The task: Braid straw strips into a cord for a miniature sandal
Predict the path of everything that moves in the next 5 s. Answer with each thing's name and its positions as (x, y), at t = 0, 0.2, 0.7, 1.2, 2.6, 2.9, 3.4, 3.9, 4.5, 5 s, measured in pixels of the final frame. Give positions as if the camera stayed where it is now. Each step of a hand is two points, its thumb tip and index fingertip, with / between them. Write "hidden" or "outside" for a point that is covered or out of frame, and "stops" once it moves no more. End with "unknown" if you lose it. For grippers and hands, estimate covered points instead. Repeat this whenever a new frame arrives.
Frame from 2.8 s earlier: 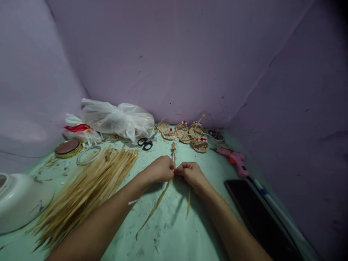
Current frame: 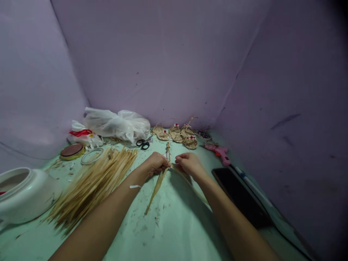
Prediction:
right hand: (176, 159)/(174, 163) (169, 164)/(168, 168) (168, 167)/(169, 169) (172, 167)/(172, 167) unknown

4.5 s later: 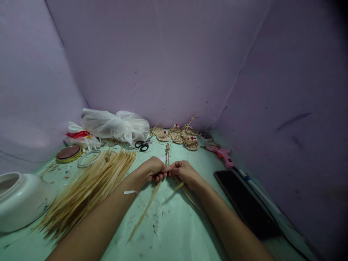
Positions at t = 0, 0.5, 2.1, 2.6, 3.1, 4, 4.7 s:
single straw strip: hidden hidden hidden (104, 177) (154, 163) (175, 172) hidden
right hand: (169, 172)/(169, 174) (169, 174)/(169, 177) (121, 165)/(122, 168) (119, 157)/(122, 157) (144, 124)/(145, 125) (177, 165)/(176, 162) (169, 168)/(166, 167)

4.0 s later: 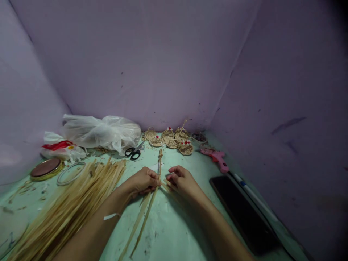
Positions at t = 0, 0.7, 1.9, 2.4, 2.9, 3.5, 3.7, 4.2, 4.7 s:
braided straw cord: (159, 173) (159, 173) (161, 176) (163, 171) (160, 173) (157, 179) stops
single straw strip: (167, 186) hidden hidden (216, 215) stops
left hand: (161, 184)/(156, 187) (161, 183)/(157, 186) (164, 185)/(164, 189) (159, 185)/(158, 187) (158, 187)/(154, 187) (160, 190)/(159, 192) (159, 190)/(157, 194) (154, 190)/(154, 190) (157, 190)/(157, 192)
right hand: (170, 176)/(169, 173) (162, 179)/(158, 177) (163, 185)/(164, 187) (167, 189)/(166, 185) unknown

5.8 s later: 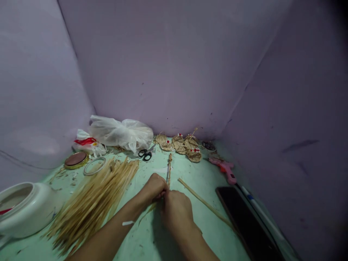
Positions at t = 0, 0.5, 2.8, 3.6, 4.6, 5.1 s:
single straw strip: (206, 203) (188, 187) hidden hidden hidden hidden
left hand: (166, 191)/(169, 194) (169, 190)/(165, 193) (172, 202)/(172, 199) (165, 191)/(164, 195) (172, 191)/(165, 194) (166, 191)/(163, 195)
right hand: (170, 203)/(166, 202) (191, 180)/(191, 180) (170, 191)/(168, 191) (174, 191)/(172, 195) (169, 190)/(173, 189) (172, 192)/(174, 190)

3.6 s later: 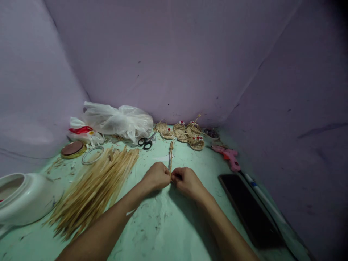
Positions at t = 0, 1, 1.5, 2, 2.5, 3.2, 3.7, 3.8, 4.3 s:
left hand: (166, 179)/(165, 182) (174, 179)/(166, 182) (167, 179)/(164, 183) (176, 186)/(176, 188) (173, 181)/(174, 184) (170, 180)/(170, 185) (167, 182)/(167, 185) (166, 183)/(167, 185) (170, 183)/(167, 184)
right hand: (175, 179)/(174, 183) (170, 179)/(174, 178) (173, 180)/(176, 178) (176, 182)/(175, 180) (175, 182)/(174, 179) (176, 181)/(175, 182) (172, 190)/(168, 188) (172, 193)/(167, 191) (172, 180)/(171, 182)

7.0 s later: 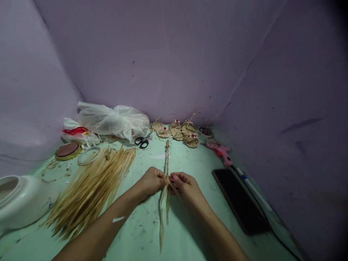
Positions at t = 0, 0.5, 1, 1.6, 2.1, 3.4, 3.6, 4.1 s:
left hand: (166, 185)/(167, 187) (161, 181)/(160, 187) (172, 181)/(168, 188) (166, 182)/(166, 187) (168, 186)/(171, 189) (175, 189)/(174, 193) (186, 232)/(187, 232) outside
right hand: (172, 176)/(169, 176) (168, 181)/(168, 182) (169, 180)/(170, 181) (173, 183)/(170, 185) (170, 196)/(167, 196) (173, 184)/(173, 185) stops

